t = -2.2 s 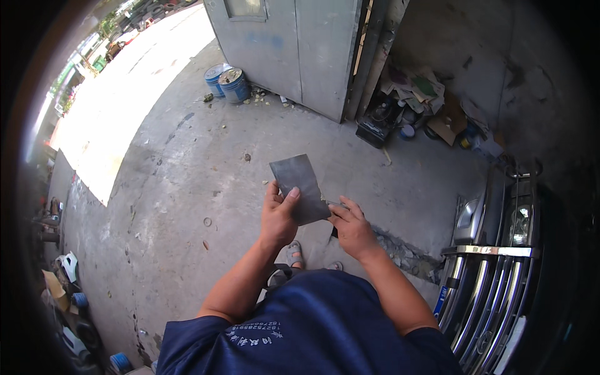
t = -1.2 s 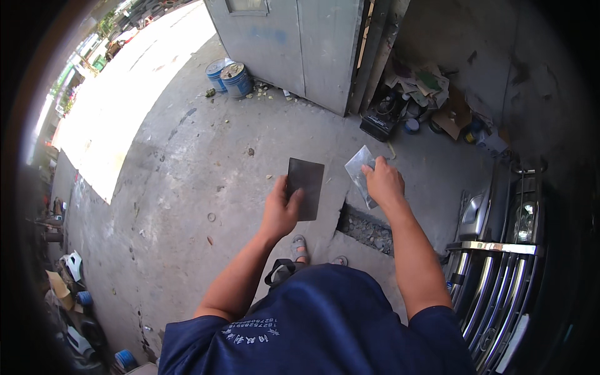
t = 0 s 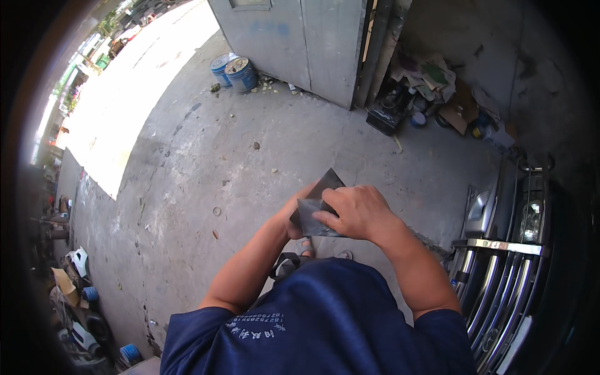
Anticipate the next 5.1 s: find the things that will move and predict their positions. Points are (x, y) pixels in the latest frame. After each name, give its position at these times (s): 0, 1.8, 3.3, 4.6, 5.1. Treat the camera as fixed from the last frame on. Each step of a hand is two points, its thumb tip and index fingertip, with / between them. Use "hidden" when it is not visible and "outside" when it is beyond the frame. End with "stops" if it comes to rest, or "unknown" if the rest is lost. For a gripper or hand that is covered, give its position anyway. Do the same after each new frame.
smooth steel putty scraper: (319, 196) (326, 166) (315, 195) (310, 208) (297, 166)
stained steel putty scraper: (319, 217) (339, 231) (335, 234) (367, 175) (327, 228)
left hand: (321, 176)/(338, 185) (329, 172)/(330, 144) (314, 213)/(324, 147) (307, 201)/(320, 186) (285, 174)/(277, 145)
right hand: (323, 211)/(337, 200) (346, 216)/(339, 201) (331, 200)/(320, 181) (378, 168)/(371, 146) (324, 206)/(316, 194)

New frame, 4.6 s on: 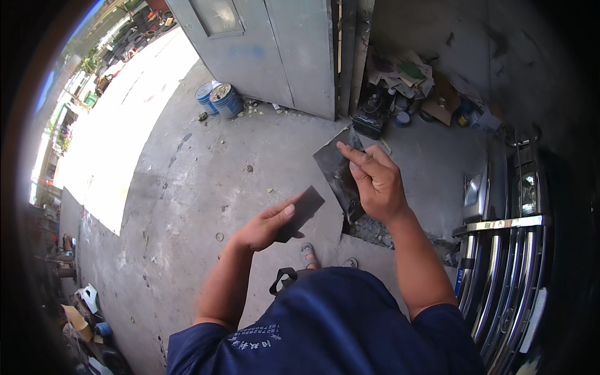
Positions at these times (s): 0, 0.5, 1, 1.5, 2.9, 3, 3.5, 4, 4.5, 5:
smooth steel putty scraper: (299, 214) (280, 176) (280, 166) (307, 199) stops
stained steel putty scraper: (343, 173) (317, 230) (307, 234) (343, 169) (354, 194) (348, 196) (345, 194) (344, 197) (341, 199) (341, 193)
left hand: (294, 207)/(306, 193) (270, 184)/(261, 160) (271, 176)/(265, 151) (298, 202)/(303, 181) (310, 193)/(300, 182) (310, 193)/(300, 182) (309, 196)/(301, 183) (312, 194)/(303, 179) (307, 194)/(298, 182) (308, 195)/(298, 182)
right hand: (352, 166)/(342, 147) (311, 210)/(303, 200) (305, 216)/(300, 201) (345, 158)/(343, 141) (351, 196)/(344, 184) (342, 198)/(338, 184) (337, 198)/(330, 189) (331, 204)/(329, 191) (332, 201)/(330, 180) (329, 198)/(325, 186)

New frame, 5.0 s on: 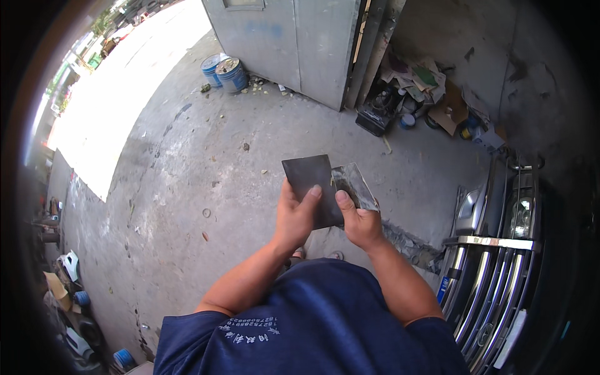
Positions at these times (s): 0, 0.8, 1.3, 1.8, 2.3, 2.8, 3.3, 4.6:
smooth steel putty scraper: (313, 191) (317, 183) (312, 176) (323, 181) (303, 169) (320, 182) (306, 181) (290, 198)
stained steel putty scraper: (353, 190) (365, 183) (347, 190) (341, 196) (363, 191) (374, 194) (376, 184) (357, 202)
left hand: (318, 188)/(308, 172) (322, 180)/(315, 163) (317, 171)/(310, 155) (322, 183)/(322, 169) (308, 165)/(303, 150) (326, 179)/(322, 162) (309, 177)/(308, 167) (315, 177)/(311, 187)
right hand: (341, 194)/(338, 181) (350, 190)/(346, 177) (341, 204)/(344, 178) (344, 210)/(347, 181) (367, 188)/(373, 179) (377, 184)/(369, 188) (378, 173)/(385, 183) (361, 194)/(374, 180)

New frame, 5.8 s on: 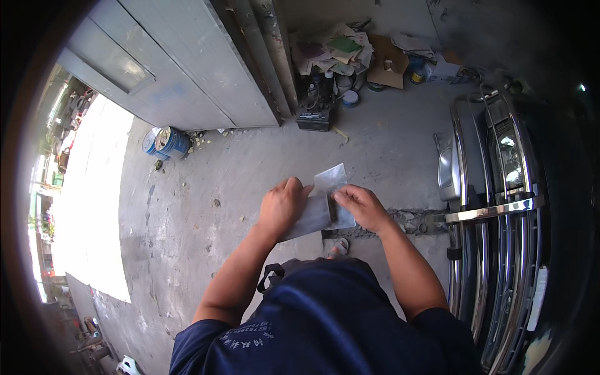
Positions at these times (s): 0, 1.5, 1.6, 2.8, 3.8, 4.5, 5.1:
smooth steel putty scraper: (307, 217) hidden hidden (429, 55) (405, 83) (394, 168) (389, 288)
stained steel putty scraper: (335, 196) (409, 96) (410, 95) (434, 61) (399, 105) (378, 179) (373, 299)
left hand: (308, 189)/(296, 192) (380, 66)/(385, 65) (382, 66)/(387, 65) (432, 56)/(434, 56) (408, 92)/(410, 93) (389, 192)/(391, 204) (382, 310)/(384, 306)
right hand: (338, 197)/(337, 198) (411, 99)/(416, 110) (412, 98)/(417, 109) (433, 59)/(433, 67) (399, 104)/(394, 106) (375, 177)/(369, 181) (372, 302)/(366, 301)

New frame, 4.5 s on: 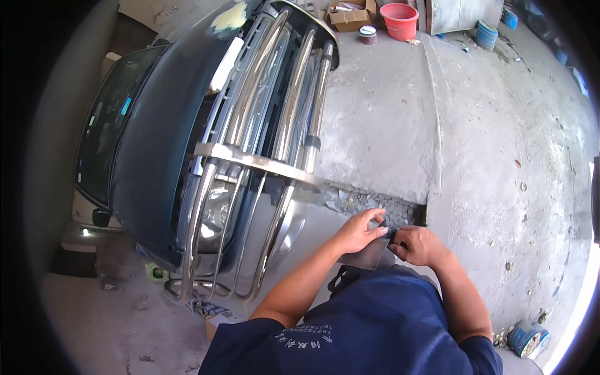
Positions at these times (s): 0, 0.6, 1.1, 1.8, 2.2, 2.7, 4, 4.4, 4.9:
smooth steel putty scraper: (366, 251) (403, 128) (401, 65) (372, 32) (389, 29) (411, 50) hidden hidden hidden
stained steel putty scraper: (391, 244) (420, 121) (411, 56) (378, 27) (385, 23) (398, 41) (415, 60) (413, 54) (415, 42)
left hand: (383, 227)/(382, 213) (410, 108)/(406, 112) (399, 51)/(398, 56) (368, 28)/(369, 32) (382, 28)/(384, 31) (400, 50)/(406, 54) (428, 61)/(432, 64) (425, 54)/(429, 57) (417, 43)/(422, 45)
right hand: (395, 247)/(401, 244) (422, 118)/(426, 122) (413, 53)/(418, 57) (377, 25)/(382, 29) (385, 22)/(387, 23) (399, 39)/(398, 40) (416, 58)/(416, 60) (414, 52)/(413, 54) (416, 40)/(414, 43)

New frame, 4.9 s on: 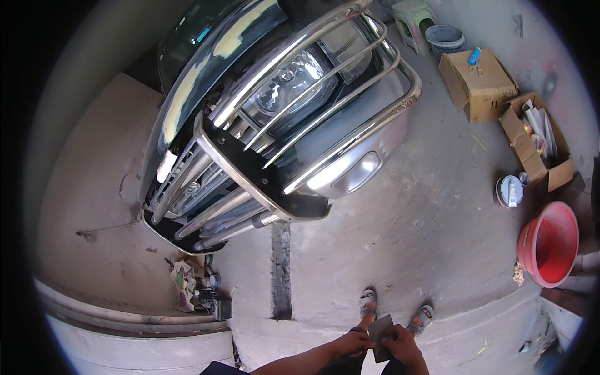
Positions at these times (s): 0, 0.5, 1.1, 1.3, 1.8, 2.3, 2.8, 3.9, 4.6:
smooth steel putty scraper: hidden hidden (300, 356) (277, 356) outside outside outside outside outside
stained steel putty scraper: (382, 338) (378, 363) (321, 331) (284, 334) (239, 350) outside (213, 359) outside (250, 373)
left hand: (376, 342)/(369, 348) (346, 343)/(354, 343) (272, 339)/(297, 341) (255, 351)/(265, 342) outside/(254, 371) outside/(226, 374) outside/(229, 368) outside/(222, 374) outside
right hand: (383, 341)/(389, 334) (379, 364)/(384, 354) (316, 334)/(316, 307) (281, 340)/(279, 319) (239, 356)/(233, 339) outside/(249, 370) (204, 360)/(209, 350) outside/(264, 363) (243, 374)/(249, 361)

